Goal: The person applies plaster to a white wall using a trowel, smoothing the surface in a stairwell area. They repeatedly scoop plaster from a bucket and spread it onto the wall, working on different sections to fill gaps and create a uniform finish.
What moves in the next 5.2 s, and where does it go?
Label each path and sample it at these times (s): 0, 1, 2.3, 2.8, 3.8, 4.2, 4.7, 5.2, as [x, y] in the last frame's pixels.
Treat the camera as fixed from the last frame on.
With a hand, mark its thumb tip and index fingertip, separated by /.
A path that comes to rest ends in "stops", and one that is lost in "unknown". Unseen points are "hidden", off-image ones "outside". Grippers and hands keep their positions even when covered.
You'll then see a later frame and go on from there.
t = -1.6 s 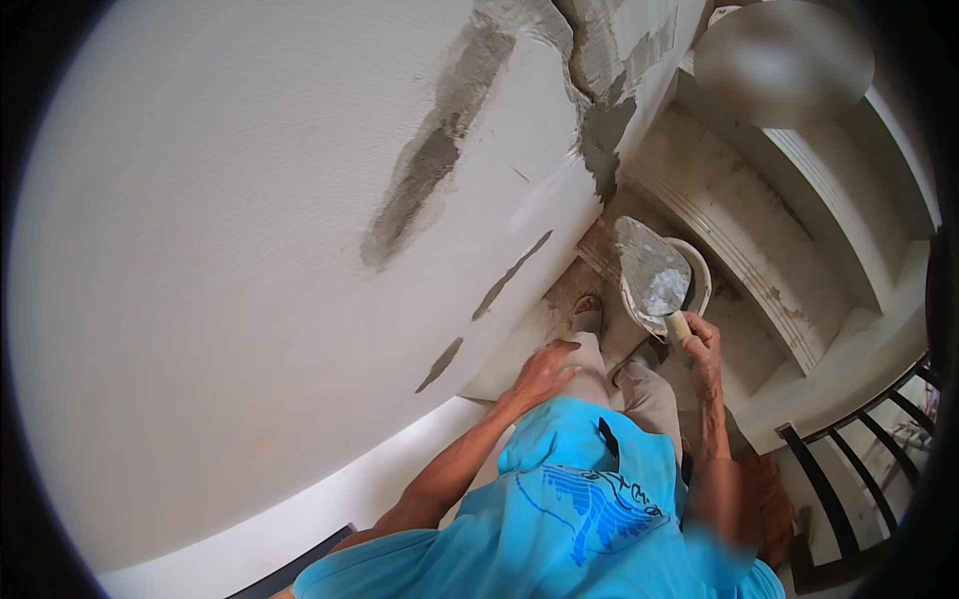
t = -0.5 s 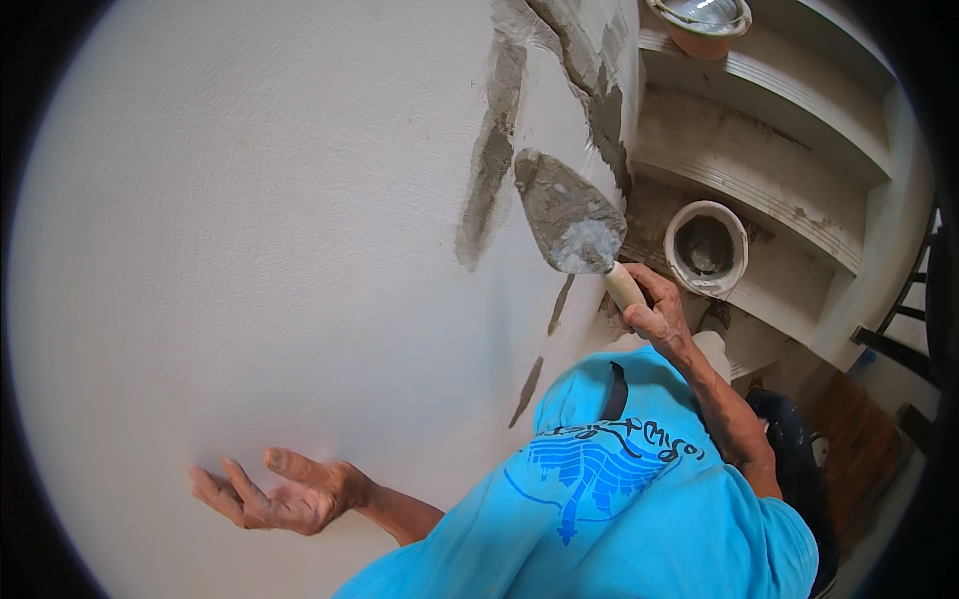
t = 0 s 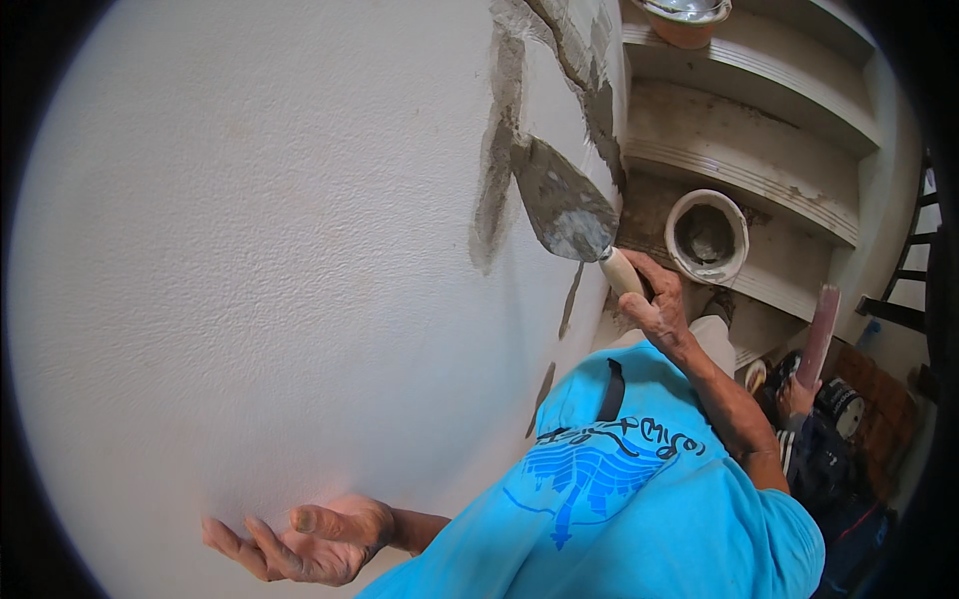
metal trowel with wooden handle: [571, 214] [526, 229] [533, 298] [514, 259] [526, 287] [544, 221] [520, 237] [519, 235]
left hand: [278, 518]/[247, 512] [294, 537]/[263, 525] [291, 536]/[264, 518] [285, 531]/[255, 513] [280, 519]/[255, 505] stops
right hand: [624, 300]/[614, 258] [585, 310]/[584, 258] [606, 344]/[597, 303] [581, 318]/[576, 279] [617, 310]/[596, 274] [606, 299]/[600, 247] [590, 300]/[581, 254] [599, 292]/[585, 243]

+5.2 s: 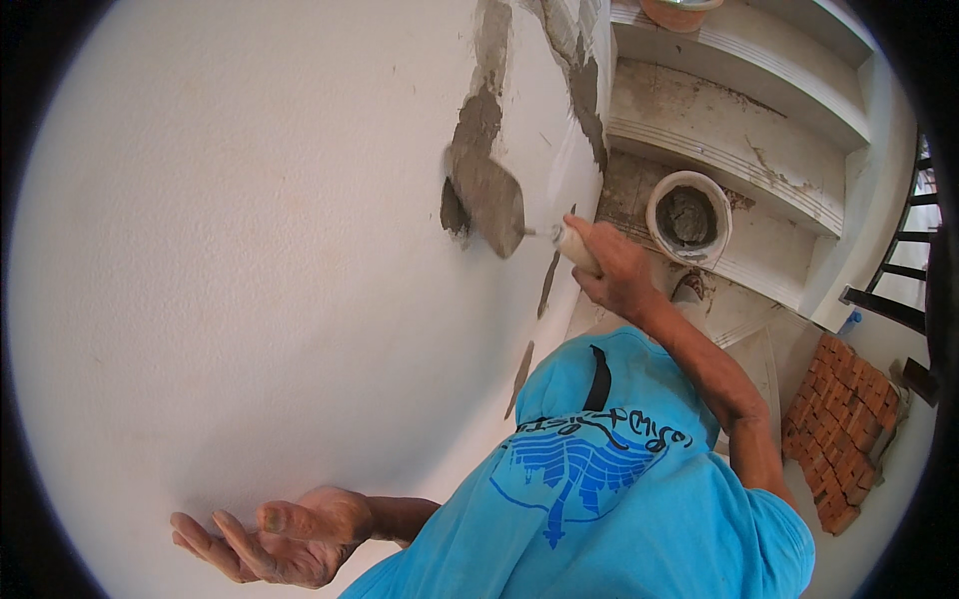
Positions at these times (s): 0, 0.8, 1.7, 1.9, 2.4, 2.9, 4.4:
metal trowel with wooden handle: [499, 208] [516, 247] [521, 206] [499, 183] [502, 195] [509, 218] [502, 141]
left hand: [251, 515]/[224, 501] [248, 507]/[223, 501] [240, 503]/[219, 497] [239, 506]/[219, 497] [247, 506]/[218, 499] [243, 505]/[218, 499] [236, 501]/[213, 493]
right hand: [582, 269]/[569, 217] [593, 299]/[580, 254] [584, 278]/[581, 233] [567, 260]/[564, 209] [567, 269]/[566, 223] [578, 280]/[573, 237] [564, 234]/[565, 178]

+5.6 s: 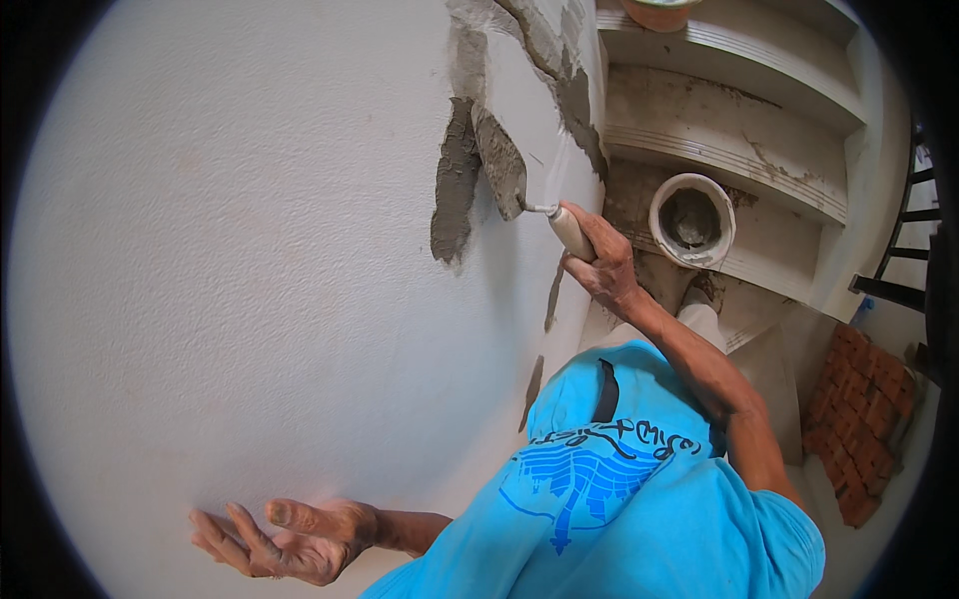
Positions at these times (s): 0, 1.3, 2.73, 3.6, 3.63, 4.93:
metal trowel with wooden handle: [505, 174] [473, 240] [515, 235] [523, 149] [521, 146] [513, 164]
left hand: [257, 509]/[234, 499] [257, 510]/[233, 505] [261, 499]/[241, 501] [266, 493]/[242, 485] stops
right hand: [569, 257]/[567, 203] [561, 288]/[543, 246] [582, 296]/[570, 251] [572, 241]/[571, 189] [569, 238]/[569, 186] [588, 244]/[579, 197]

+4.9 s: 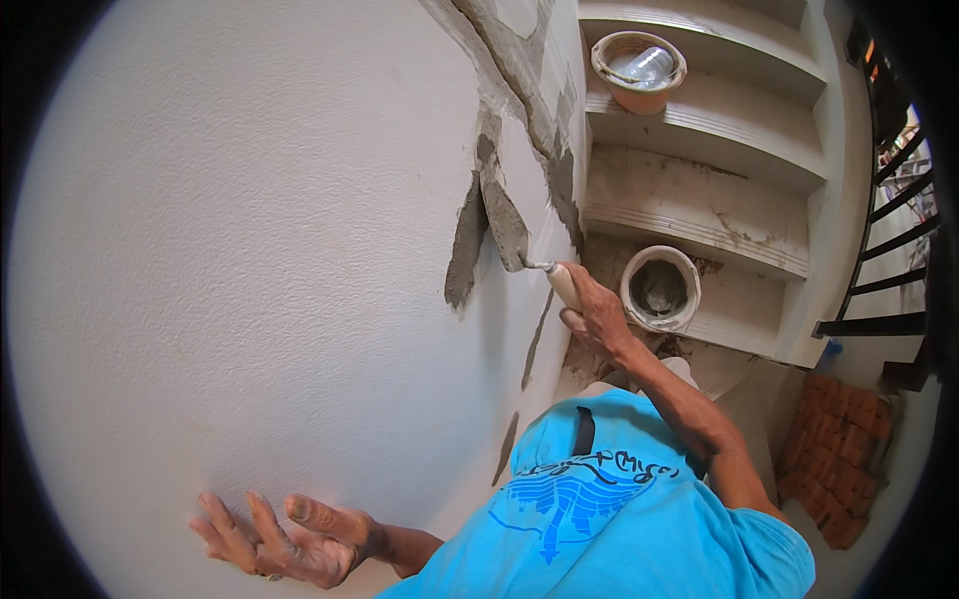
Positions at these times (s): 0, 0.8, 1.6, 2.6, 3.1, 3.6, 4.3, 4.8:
metal trowel with wooden handle: [508, 232] [504, 202] [684, 299] [663, 301] [659, 302] [665, 305] [629, 267] [551, 235]
left hand: [278, 498]/[254, 486] [278, 496]/[256, 488] [241, 453]/[204, 452] unknown
right hand: [568, 305]/[562, 263] [559, 289]/[557, 247] [719, 333]/[717, 323] [681, 298]/[685, 301] [677, 296]/[679, 297] [700, 296]/[693, 294] [677, 319]/[659, 305] [606, 321]/[593, 278]

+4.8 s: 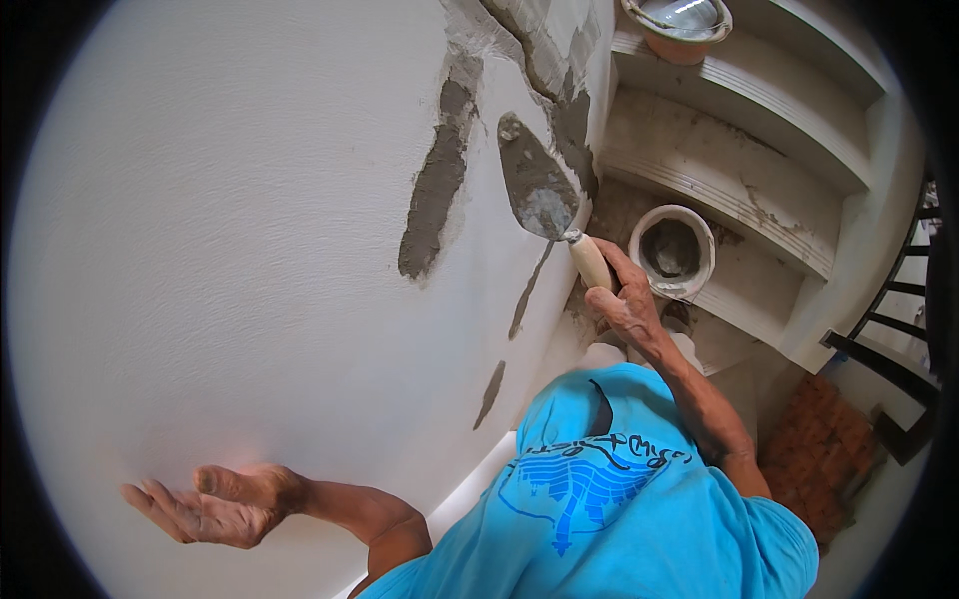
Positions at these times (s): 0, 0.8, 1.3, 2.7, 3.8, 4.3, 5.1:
metal trowel with wooden handle: [542, 192] [516, 182] [501, 188] [487, 203] [496, 155] [498, 129] [491, 125]
left hand: [184, 470]/[163, 475] [212, 520]/[189, 531] [213, 520]/[190, 532] [215, 522]/[199, 524] [220, 511]/[196, 511] stops
right hand: [592, 296]/[585, 245] [572, 286]/[571, 234] [553, 277]/[559, 221] [556, 303]/[553, 247] [553, 256]/[554, 201] [562, 233]/[564, 168] [560, 230]/[558, 168]

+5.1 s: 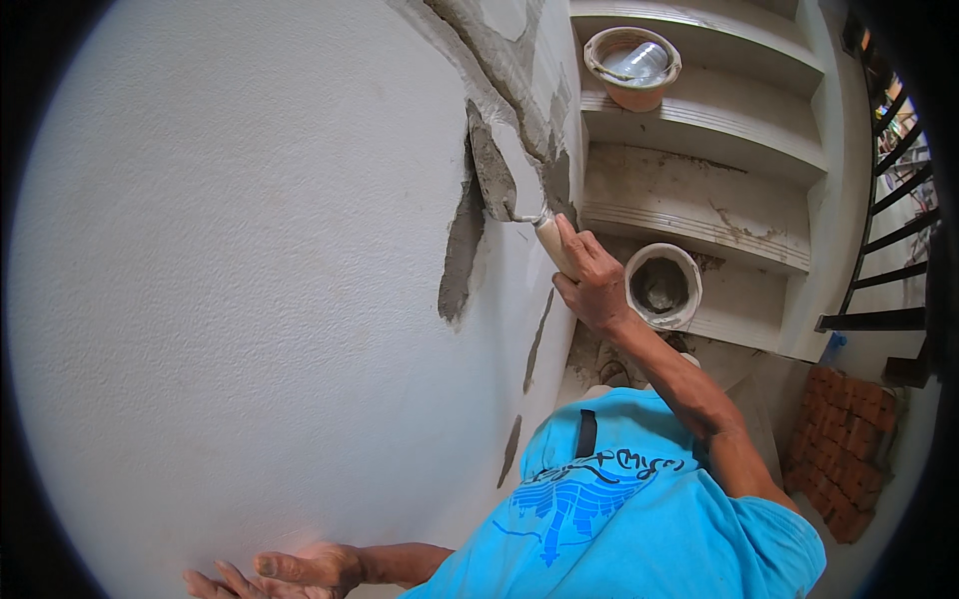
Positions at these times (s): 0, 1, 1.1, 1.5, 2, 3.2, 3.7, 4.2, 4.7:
metal trowel with wooden handle: [498, 186] [501, 173] [494, 194] [502, 204] [513, 216] [505, 265] [488, 275] [488, 249] [493, 246]
left hand: [260, 558]/[219, 558] [253, 556]/[207, 558] [243, 553]/[202, 558] [251, 554]/[216, 552] [243, 561]/[234, 551] [242, 554]/[233, 552] stops
right hand: [566, 273]/[560, 216] [561, 266]/[562, 208] [557, 279]/[554, 223] [563, 289]/[561, 235] [567, 304]/[567, 252] [567, 325]/[562, 282] [548, 345]/[541, 298] [550, 319]/[543, 276] [556, 321]/[549, 276]

